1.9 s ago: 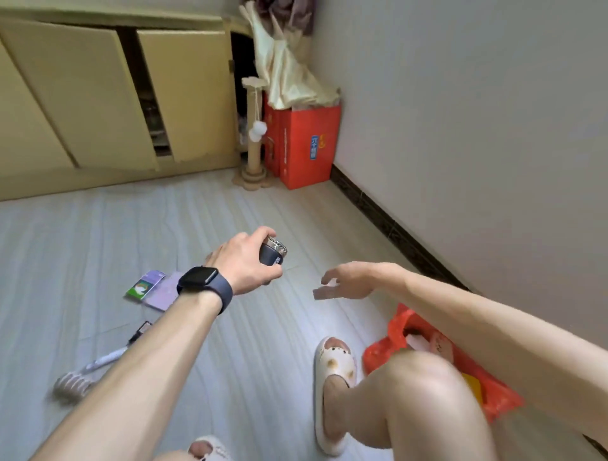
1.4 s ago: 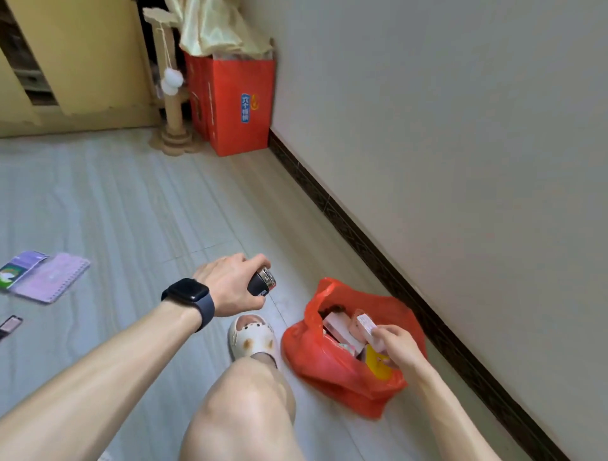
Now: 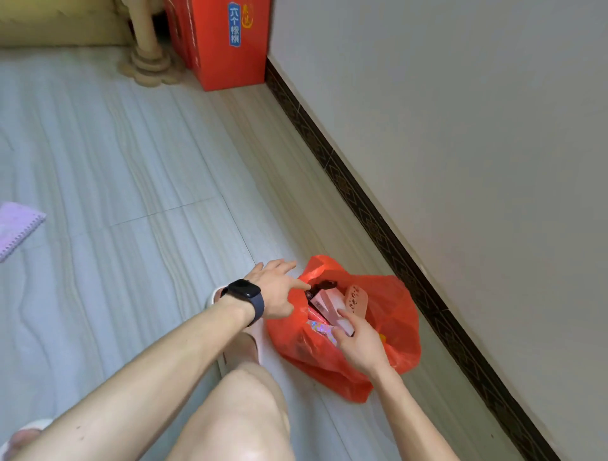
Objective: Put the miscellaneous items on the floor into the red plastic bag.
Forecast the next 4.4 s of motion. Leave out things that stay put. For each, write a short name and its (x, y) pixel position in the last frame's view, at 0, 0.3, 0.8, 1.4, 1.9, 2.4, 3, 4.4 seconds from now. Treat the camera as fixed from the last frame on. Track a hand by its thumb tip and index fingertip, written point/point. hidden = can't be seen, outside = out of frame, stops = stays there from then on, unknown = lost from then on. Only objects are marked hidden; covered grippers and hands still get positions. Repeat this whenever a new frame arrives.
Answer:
beige hair claw clip: outside outside outside outside outside outside outside (280, 296)
pink cosmetic bottle with black cap: outside outside outside outside outside outside (72, 329) hidden
left hand: (286, 305)/(310, 281) (200, 283)/(222, 247) outside outside outside outside outside (285, 325)/(291, 270)
right hand: (335, 330)/(336, 313) (302, 267)/(296, 249) outside outside outside (29, 335)/outside (63, 319)/(62, 321) (324, 307)/(313, 314)

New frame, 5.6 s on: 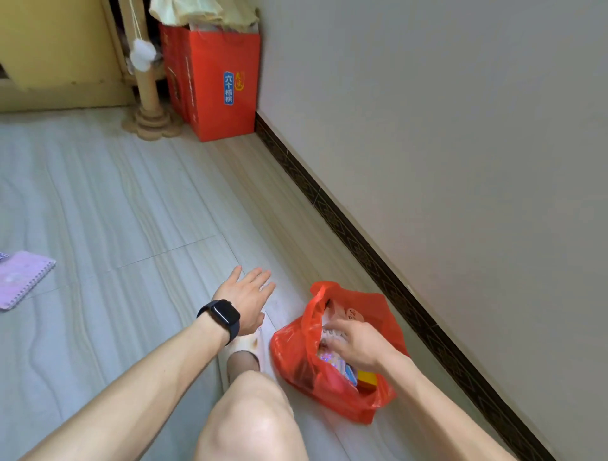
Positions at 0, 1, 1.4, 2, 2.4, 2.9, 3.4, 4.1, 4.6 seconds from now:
small white tube: outside outside outside outside outside (38, 250) (202, 257) (273, 284) (333, 319)
pink spiral notebook: (21, 278) (21, 278) (21, 278) (7, 286) (41, 324) (143, 252) (365, 347) (396, 327) (396, 327)
left hand: (265, 309)/(273, 277) outside outside outside outside (35, 259)/(20, 260) (203, 265)/(193, 259) (274, 291)/(271, 284) (334, 329)/(333, 315)
right hand: (329, 339)/(324, 329) (23, 326)/(11, 310) outside/(18, 271) outside/(43, 274) (64, 327)/(95, 305) (191, 234)/(184, 218) (377, 356)/(389, 349) (341, 365)/(340, 363) (335, 315)/(329, 317)

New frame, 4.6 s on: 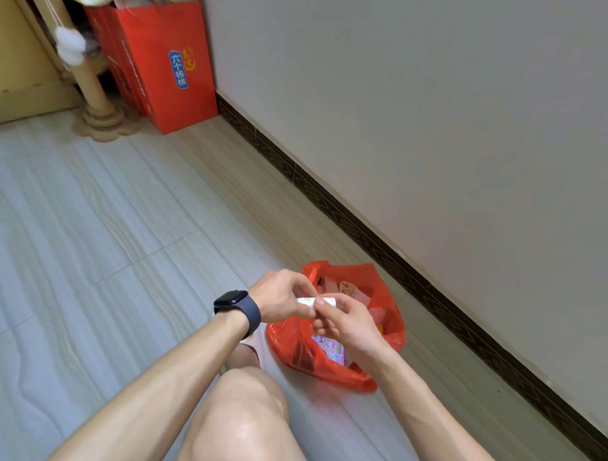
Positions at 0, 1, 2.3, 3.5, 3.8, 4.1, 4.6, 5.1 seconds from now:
purple and green box: outside outside outside (28, 352) (6, 333) (64, 278) (287, 313) (346, 307)
left hand: (318, 313)/(316, 299) (270, 308)/(273, 279) outside outside outside (6, 320)/(16, 276) (227, 313)/(236, 278) (287, 299)/(285, 269)
right hand: (316, 299)/(313, 301) (333, 310)/(329, 285) (48, 360)/(38, 342) (31, 338)/(23, 312) outside (19, 273)/(7, 282) (297, 323)/(294, 313) (355, 304)/(354, 289)

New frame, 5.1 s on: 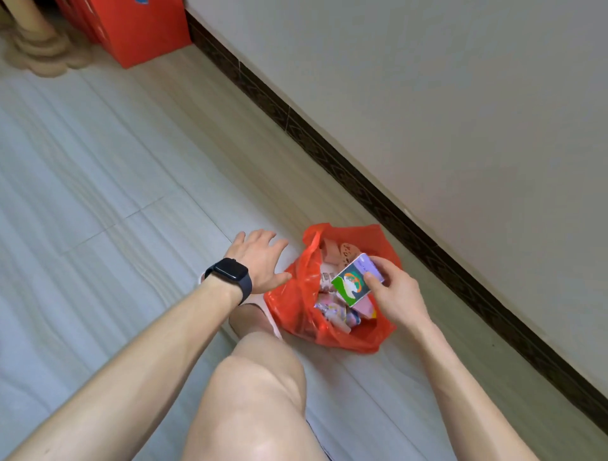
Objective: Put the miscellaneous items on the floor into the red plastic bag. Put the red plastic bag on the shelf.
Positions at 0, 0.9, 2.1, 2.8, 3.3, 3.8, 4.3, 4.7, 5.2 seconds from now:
red plastic bag: (331, 290) (342, 292) outside outside hidden hidden hidden hidden hidden
purple and green box: (358, 279) outside outside outside outside outside hidden hidden hidden
left hand: (291, 271)/(286, 236) (294, 260)/(307, 250) outside outside unknown
right hand: (367, 274)/(364, 258) (394, 289)/(398, 259) outside outside unknown

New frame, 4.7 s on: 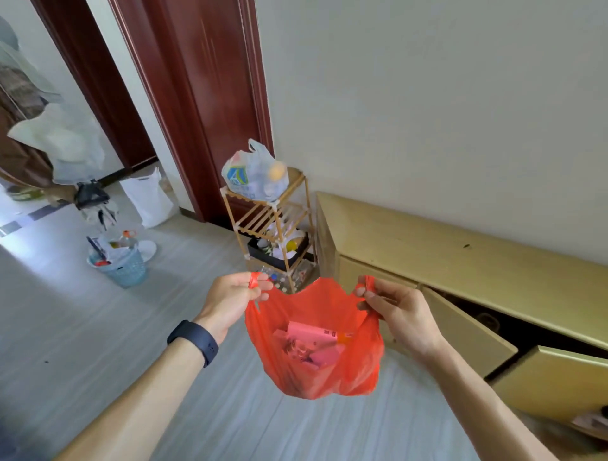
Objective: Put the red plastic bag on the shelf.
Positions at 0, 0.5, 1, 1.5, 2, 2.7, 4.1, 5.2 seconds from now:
red plastic bag: (316, 340) (275, 198) (272, 118) (261, 81) (255, 113) (259, 119) (272, 145) (273, 153)
left hand: (257, 292)/(268, 280) (250, 151)/(256, 146) (256, 62)/(260, 59) (247, 42)/(251, 38) (248, 91)/(252, 90) (244, 107)/(243, 108) (262, 131)/(265, 133) (273, 149)/(279, 145)
right hand: (368, 294)/(358, 291) (324, 158)/(321, 151) (306, 68)/(303, 61) (286, 44)/(282, 39) (283, 96)/(283, 93) (274, 113)/(290, 109) (276, 140)/(280, 143) (275, 151)/(283, 151)

